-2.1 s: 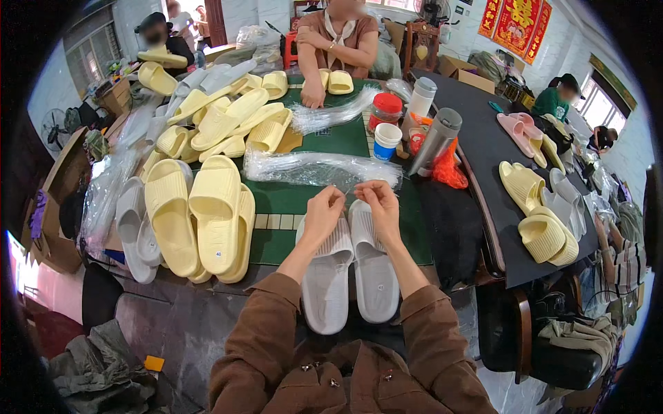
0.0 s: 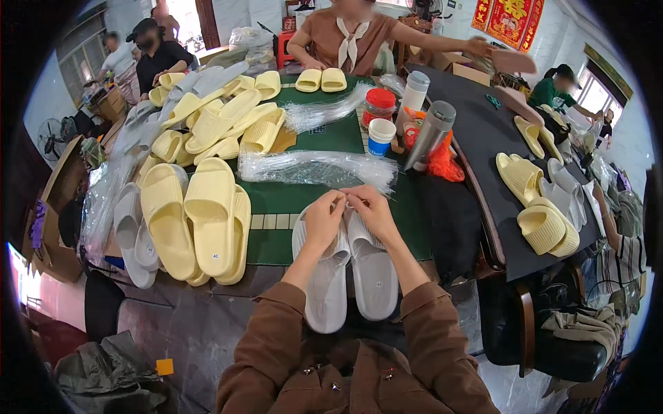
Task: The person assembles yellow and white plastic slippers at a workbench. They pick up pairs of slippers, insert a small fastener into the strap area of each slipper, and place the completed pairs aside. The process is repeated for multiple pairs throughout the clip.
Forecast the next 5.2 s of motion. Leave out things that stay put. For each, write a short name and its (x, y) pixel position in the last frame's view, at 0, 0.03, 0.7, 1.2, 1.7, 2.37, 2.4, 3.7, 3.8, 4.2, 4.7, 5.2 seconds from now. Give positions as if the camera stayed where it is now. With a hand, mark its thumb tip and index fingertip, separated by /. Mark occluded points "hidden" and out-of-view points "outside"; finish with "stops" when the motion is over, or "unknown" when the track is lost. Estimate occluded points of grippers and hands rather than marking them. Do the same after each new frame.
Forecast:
light grey slipper: (323, 275) (323, 275) (323, 275) (323, 275) (323, 275) (323, 275) (323, 275) (323, 275) (323, 275) (323, 275) (322, 258) (299, 253)
light grey slipper: (372, 264) (372, 264) (372, 264) (372, 264) (372, 264) (372, 264) (372, 264) (372, 264) (372, 264) (372, 264) (373, 260) (357, 261)
yellow slipper: (542, 229) (542, 229) (542, 229) (542, 229) (542, 229) (542, 229) (542, 229) (508, 212) (499, 212) (493, 210) (493, 205) (493, 203)
yellow slipper: (561, 232) (561, 232) (561, 232) (561, 232) (561, 232) (561, 232) (561, 232) (537, 235) (528, 234) (524, 235) (509, 223) (508, 220)
left hand: (343, 199)/(342, 198) (343, 199)/(342, 198) (332, 199)/(332, 189) (328, 200)/(322, 179) (329, 201)/(327, 184) (332, 202)/(331, 189) (332, 202)/(331, 189) (337, 202)/(337, 191) (336, 203)/(336, 191) (342, 230)/(350, 215) (365, 286)/(361, 257) (350, 274)/(337, 251)
right hand: (350, 196)/(344, 191) (350, 196)/(343, 190) (354, 192)/(346, 192) (390, 178)/(379, 182) (434, 206)/(426, 206) (567, 265)/(566, 257) (567, 260)/(566, 255) (522, 221)/(525, 234) (515, 218)/(519, 232) (511, 202)/(513, 216) (510, 236)/(517, 223) (510, 238)/(515, 222)

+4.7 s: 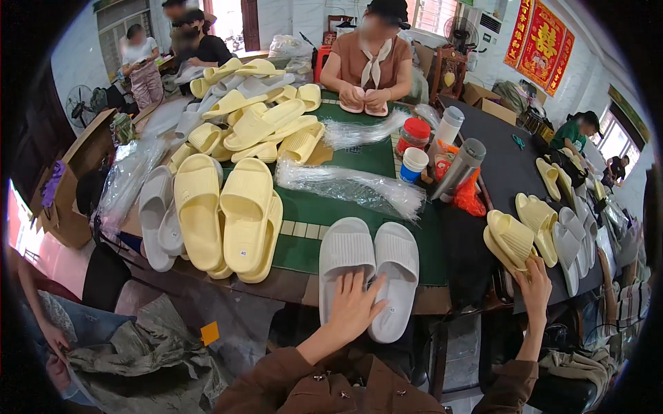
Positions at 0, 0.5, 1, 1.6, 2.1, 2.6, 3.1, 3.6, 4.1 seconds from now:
light grey slipper: (345, 271) (326, 262) (176, 178) (155, 202) (156, 193) stops
light grey slipper: (395, 279) (382, 277) (233, 173) (190, 179) (195, 173) (191, 180) stops
yellow slipper: (509, 241) (509, 239) (509, 240) (509, 241) (421, 234) (348, 241) (350, 238) (381, 236) (380, 234)
yellow slipper: (521, 259) (521, 256) (521, 256) (524, 258) (460, 256) (374, 267) (378, 299) (368, 310) (334, 239)
left hand: (382, 303)/(382, 275) (372, 289)/(364, 266) (219, 184)/(207, 163) (172, 174)/(171, 164) (181, 179)/(179, 164) (346, 252)/(334, 221) (344, 232)/(336, 206) (367, 214)/(359, 187) (355, 259)/(352, 227)
right hand: (521, 271)/(529, 260) (521, 273)/(527, 259) (521, 272)/(527, 260) (519, 272)/(526, 261) (437, 279)/(448, 263) (359, 293)/(370, 262) (374, 309)/(387, 286) (376, 284)/(380, 294) (382, 252)/(386, 230)

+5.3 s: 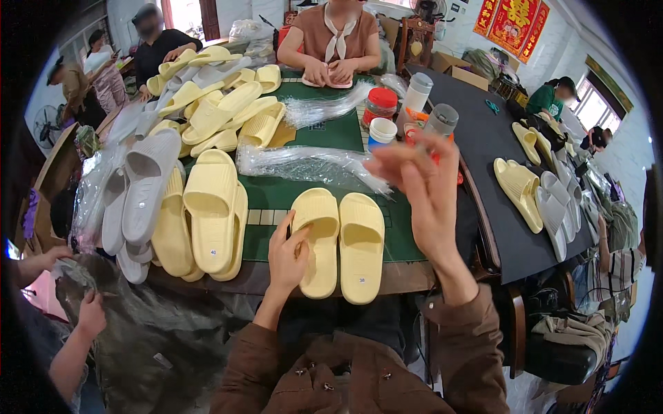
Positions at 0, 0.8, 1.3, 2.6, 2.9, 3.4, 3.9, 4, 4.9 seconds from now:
clear plastic loop fastener: hidden hidden (387, 187) (316, 256) (300, 258) (341, 326) (343, 332) (344, 335) (345, 252)
right hand: (410, 165)/(414, 137) (391, 191)/(387, 187) (389, 190)/(387, 188) (347, 301)/(343, 298) (370, 320)/(363, 323) (365, 250)/(351, 250) (356, 238)/(348, 247) (355, 240)/(347, 248) (359, 250)/(360, 235)

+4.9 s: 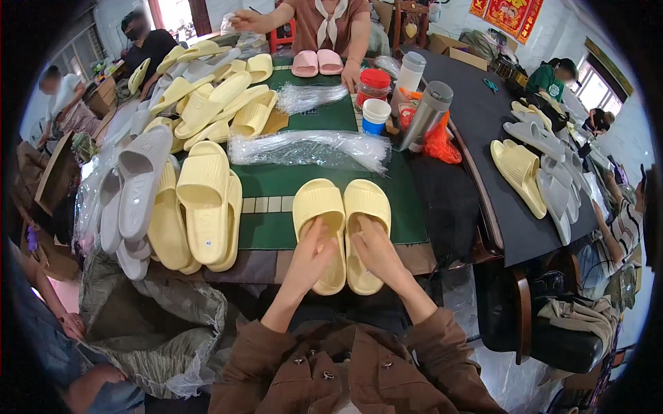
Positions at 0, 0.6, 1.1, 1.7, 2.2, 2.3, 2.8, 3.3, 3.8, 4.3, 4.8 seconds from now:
yellow slipper: (320, 234) (321, 233) (320, 233) (321, 235) (324, 235) (323, 234) (326, 246) (325, 251) stops
clear plastic loop fastener: (343, 236) hidden hidden hidden (338, 177) (337, 177) (343, 188) (349, 171) (344, 172) (336, 178) (336, 180)
left hand: (334, 241)/(320, 216) (358, 263)/(333, 217) (351, 235)/(334, 216) (356, 232)/(337, 220) (355, 231)/(338, 219) (356, 230)/(339, 218) (356, 247)/(340, 234) (346, 181)/(343, 167) (342, 179)/(339, 176) (330, 176)/(331, 177) (332, 179)/(333, 180)
right hand: (357, 234)/(358, 218) (355, 220)/(355, 219) (354, 223)/(354, 222) (345, 173)/(350, 166) (342, 177)/(337, 175) (340, 177)/(336, 178) (347, 180)/(345, 181) (354, 172)/(352, 170) (350, 172)/(349, 169) (344, 180)/(340, 175) (343, 182)/(339, 178)

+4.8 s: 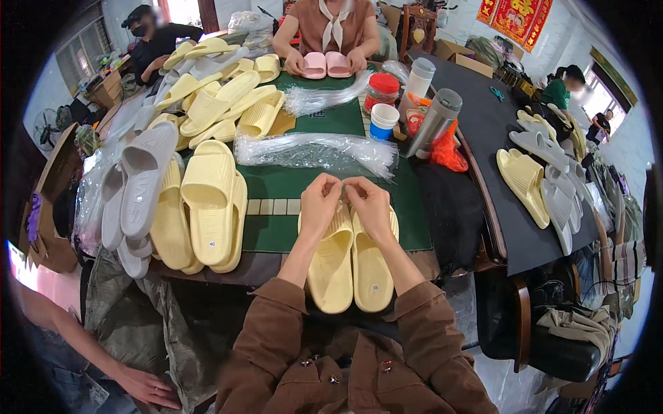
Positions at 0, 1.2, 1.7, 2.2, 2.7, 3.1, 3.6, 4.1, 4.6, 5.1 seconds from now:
yellow slipper: (521, 186) (521, 186) (521, 186) (521, 186) (523, 185) (502, 198) (509, 206) (503, 206) (507, 203) (509, 214)
yellow slipper: (532, 176) (532, 176) (532, 176) (532, 176) (532, 176) (532, 176) (532, 176) (516, 175) (524, 165) (539, 211)
left hand: (339, 183)/(339, 184) (341, 187)/(342, 191) (337, 183)/(337, 191) (326, 180)/(329, 185) (329, 181)/(333, 187) (329, 183)/(332, 188) (332, 185)/(335, 189) stops
right hand: (349, 187)/(346, 182) (349, 187)/(349, 185) (346, 189)/(345, 184) (354, 185)/(353, 176) (520, 187)/(530, 180) (498, 192)/(507, 195) (520, 211)/(521, 201) (513, 190)/(520, 178) (518, 188)/(519, 174) (530, 211)/(531, 205)

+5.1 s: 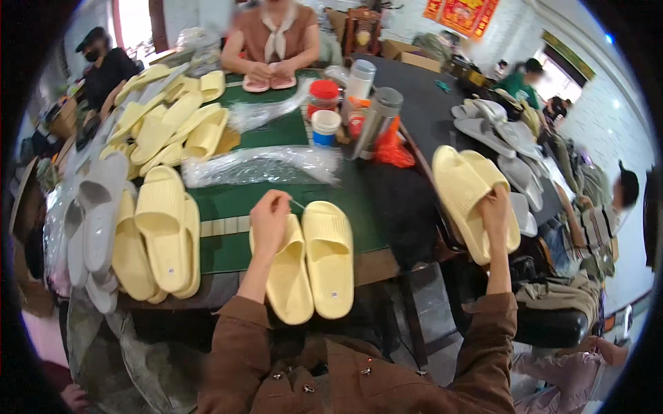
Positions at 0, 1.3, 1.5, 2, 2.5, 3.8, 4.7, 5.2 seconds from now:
yellow slipper: (286, 269) (280, 259) (283, 257) (282, 262) (265, 301) hidden hidden hidden
yellow slipper: (463, 202) (455, 211) (458, 212) (369, 246) (270, 250) (276, 259) stops
yellow slipper: (491, 195) (482, 204) (485, 207) (403, 228) (324, 249) (330, 250) (328, 259) (328, 259)
clear plastic loop fastener: hidden (448, 160) (452, 160) hidden hidden (294, 196) (293, 184) (293, 185)
left hand: (283, 198)/(285, 198) (316, 278)/(312, 248) (324, 273)/(316, 241) (307, 272)/(303, 251) (268, 248)/(247, 220) (284, 186)/(284, 184) stops
right hand: (484, 196)/(485, 190) (472, 205)/(480, 195) (475, 204)/(480, 200) (404, 243)/(402, 232) (306, 264)/(310, 252) (325, 262)/(322, 251) (299, 186)/(302, 183) (299, 186)/(301, 183)

